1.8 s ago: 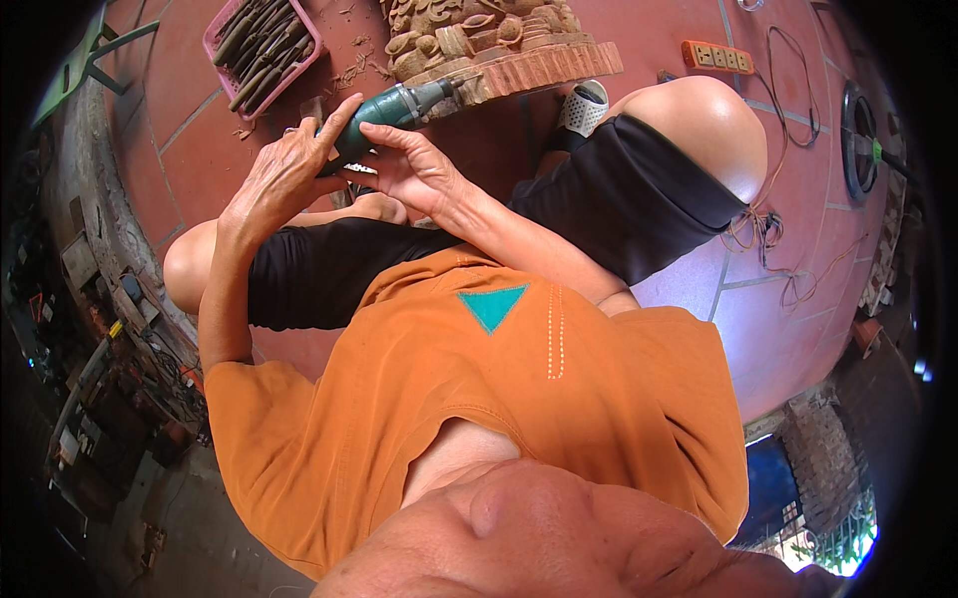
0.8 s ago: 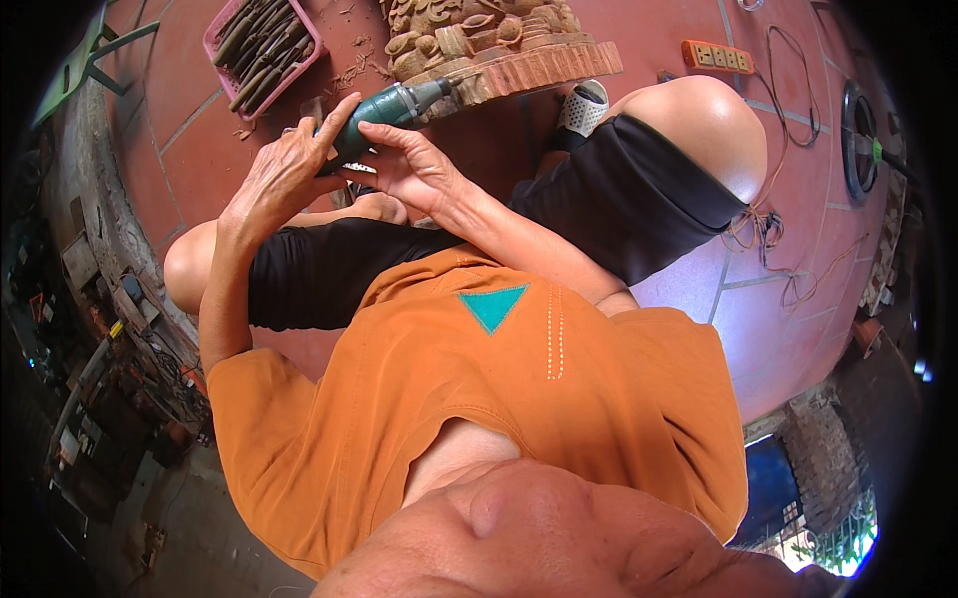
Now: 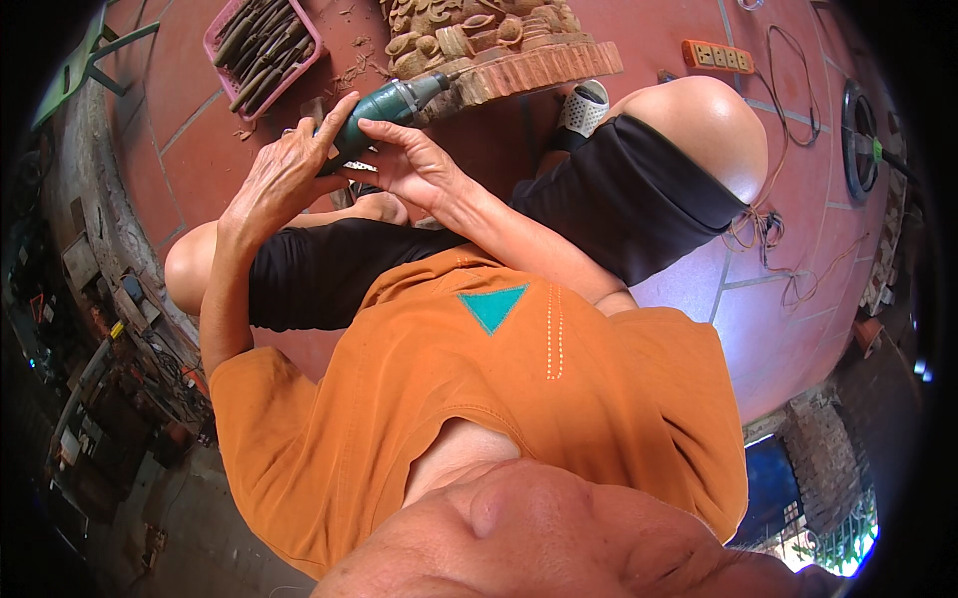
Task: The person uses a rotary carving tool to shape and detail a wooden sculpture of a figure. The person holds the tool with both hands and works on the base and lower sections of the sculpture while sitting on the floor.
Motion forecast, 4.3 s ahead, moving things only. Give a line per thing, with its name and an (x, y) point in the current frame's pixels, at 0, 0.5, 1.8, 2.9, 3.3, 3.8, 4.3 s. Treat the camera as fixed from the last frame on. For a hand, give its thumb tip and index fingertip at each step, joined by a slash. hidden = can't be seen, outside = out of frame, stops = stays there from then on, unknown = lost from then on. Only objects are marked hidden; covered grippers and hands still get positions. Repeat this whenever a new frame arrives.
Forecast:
green rotary carving tool: (385, 106) (388, 113) stops
left hand: (331, 177)/(355, 93) (334, 181)/(359, 98) (345, 193)/(367, 108) (340, 191)/(364, 106) stops

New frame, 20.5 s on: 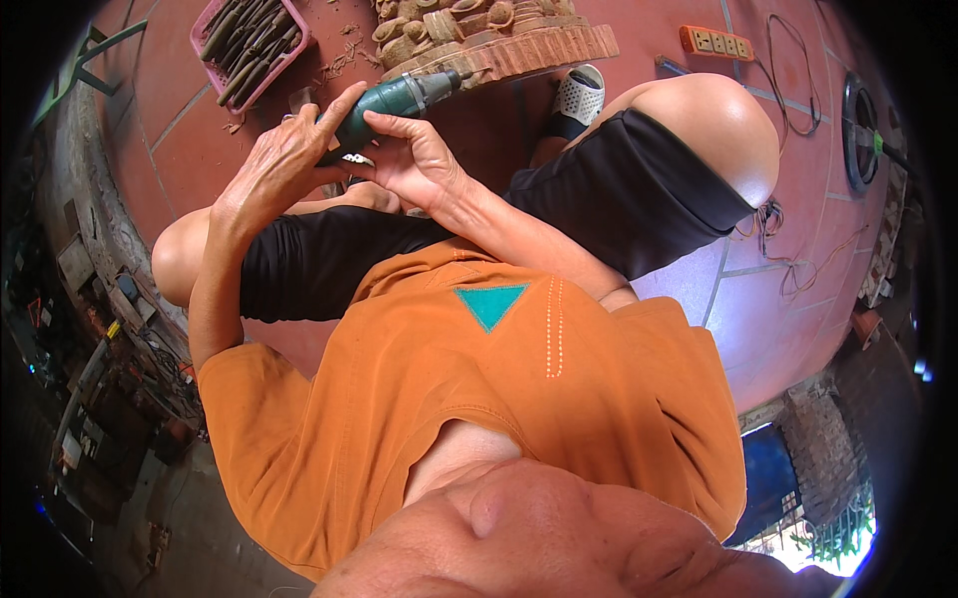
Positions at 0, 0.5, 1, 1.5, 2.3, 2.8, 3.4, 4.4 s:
left hand: (347, 169)/(363, 86) (337, 166)/(361, 83) (333, 162)/(359, 79) (328, 161)/(354, 77) (334, 163)/(358, 80) (339, 166)/(362, 82) (346, 169)/(365, 85) (343, 173)/(369, 87)

